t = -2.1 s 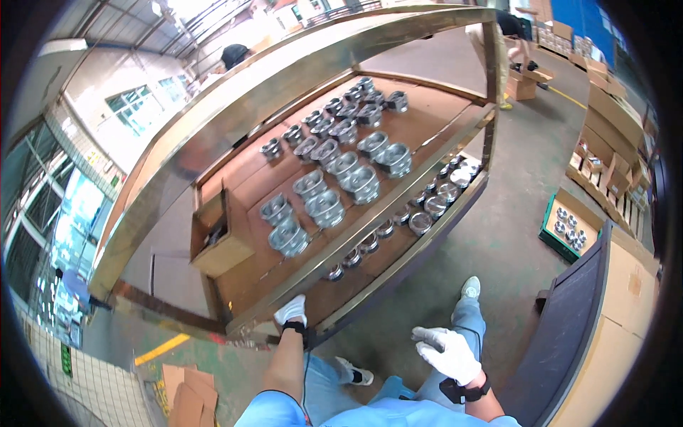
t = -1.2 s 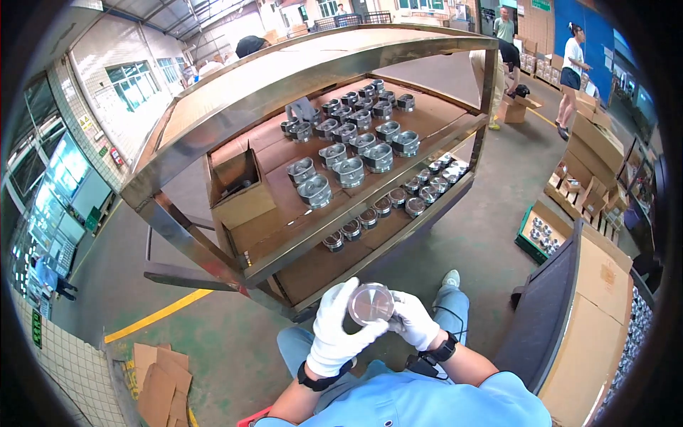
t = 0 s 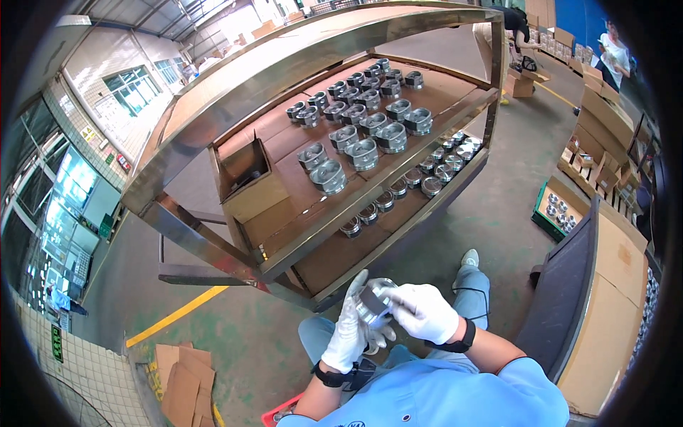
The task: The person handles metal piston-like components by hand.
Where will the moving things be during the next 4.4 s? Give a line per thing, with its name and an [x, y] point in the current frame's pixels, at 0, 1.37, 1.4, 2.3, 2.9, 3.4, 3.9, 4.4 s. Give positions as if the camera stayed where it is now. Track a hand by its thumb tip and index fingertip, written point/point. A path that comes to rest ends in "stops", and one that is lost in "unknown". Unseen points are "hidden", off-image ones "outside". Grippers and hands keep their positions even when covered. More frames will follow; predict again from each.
metal piston with dark skirt: [375, 303] [372, 300] [372, 300] [379, 302] [379, 299] [366, 302] [359, 313] [368, 307]
left hand: [344, 297]/[363, 276] [348, 315]/[364, 276] [348, 316]/[358, 274] [387, 315]/[355, 286] [365, 317]/[376, 287] [389, 330]/[349, 277] [384, 336]/[332, 281] [390, 323]/[340, 283]
right hand: [391, 311]/[382, 295] [404, 301]/[393, 283] [404, 304]/[392, 284] [397, 303]/[382, 286] [402, 293]/[389, 275] [399, 310]/[389, 282] [383, 331]/[379, 292] [397, 322]/[401, 281]

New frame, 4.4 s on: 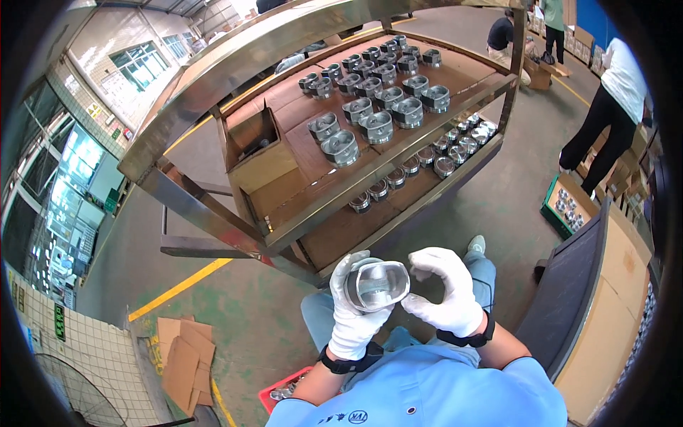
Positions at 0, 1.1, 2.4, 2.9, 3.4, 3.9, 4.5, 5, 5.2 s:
metal piston with dark skirt: [377, 285] [342, 174] [308, 180] stops
metal piston with dark skirt: hidden hidden [292, 222] [292, 222] hidden hidden [272, 312] [363, 297] [401, 284]
left hand: [398, 304]/[349, 258] [335, 273]/[309, 236] [304, 306]/[302, 285] [284, 259]/[282, 249] [296, 208]/[298, 208] [270, 197]/[266, 193] [253, 310]/[261, 297] [335, 292]/[356, 267] [375, 285]/[389, 268]
right hand: [406, 303]/[415, 260] [347, 182]/[354, 170] [284, 164]/[288, 155] [367, 239]/[348, 215] [457, 329]/[455, 321] [456, 326]/[454, 315] [426, 324]/[422, 309] [381, 320]/[376, 303] [418, 287]/[413, 280]

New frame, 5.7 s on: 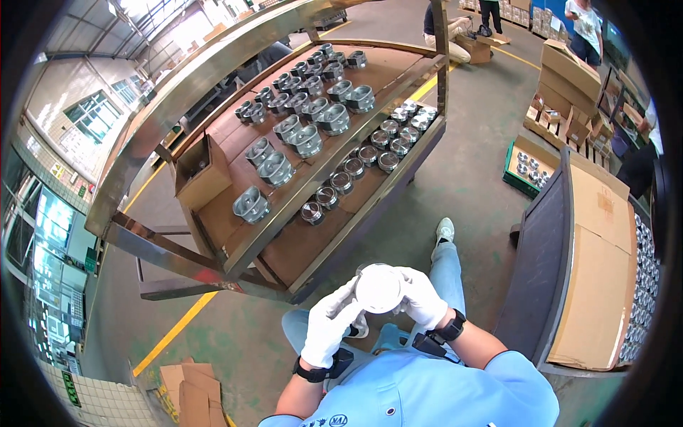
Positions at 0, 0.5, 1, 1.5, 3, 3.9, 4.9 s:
metal piston with dark skirt: [379, 288] [364, 295] [347, 291] [355, 297] [331, 304] [247, 336] hidden
left hand: [358, 303]/[356, 279] [329, 297]/[383, 286] [362, 314]/[328, 270] [376, 310]/[337, 282] [338, 334]/[327, 272] [227, 349]/[263, 316] [200, 343]/[203, 310]
right hand: [392, 278]/[379, 276] [383, 288]/[368, 277] [373, 306]/[365, 266] [376, 300]/[363, 283] [366, 324]/[351, 292] [235, 171]/[246, 152] [310, 320]/[312, 309]

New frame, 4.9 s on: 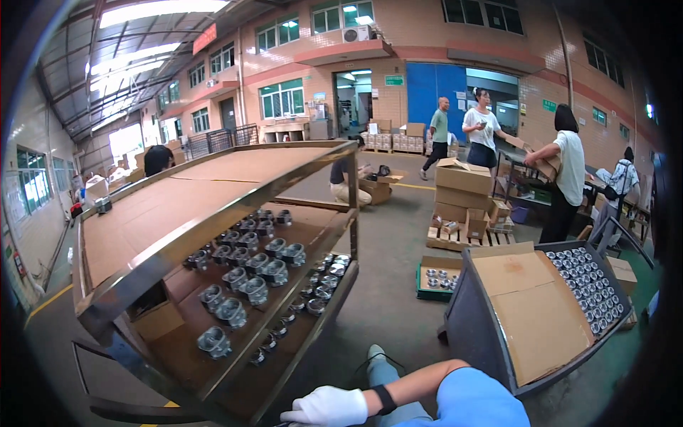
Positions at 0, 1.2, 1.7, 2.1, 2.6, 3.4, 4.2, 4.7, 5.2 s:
black marker pen: hidden outside [270, 417] outside outside [178, 309] hidden hidden hidden
right hand: outside/[296, 421] outside [289, 406]/[270, 405] outside outside [185, 298]/[188, 291] [213, 306]/[211, 292] [381, 357]/[384, 356] [391, 393]/[392, 393]

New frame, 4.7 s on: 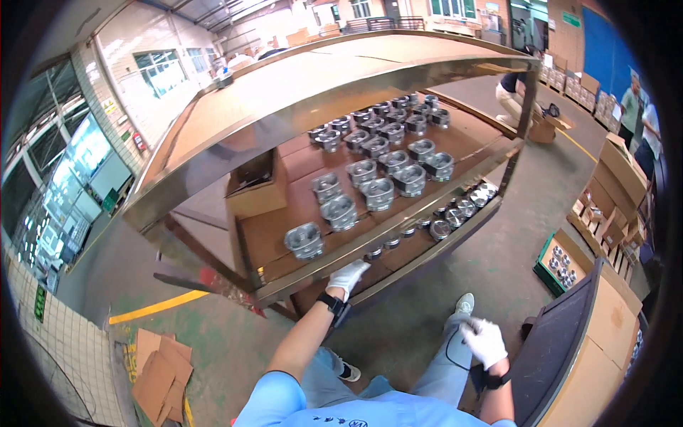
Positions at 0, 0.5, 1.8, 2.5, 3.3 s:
metal piston with dark skirt: hidden hidden [410, 338] [428, 340] [404, 334]
left hand: [366, 270]/[364, 273] [357, 261]/[342, 243] [395, 319]/[417, 311] [389, 335]/[413, 319] [381, 339]/[400, 314]
right hand: [462, 328]/[465, 327] [444, 361]/[446, 361] [419, 355]/[416, 341] [442, 336]/[426, 330] [414, 358]/[424, 321]

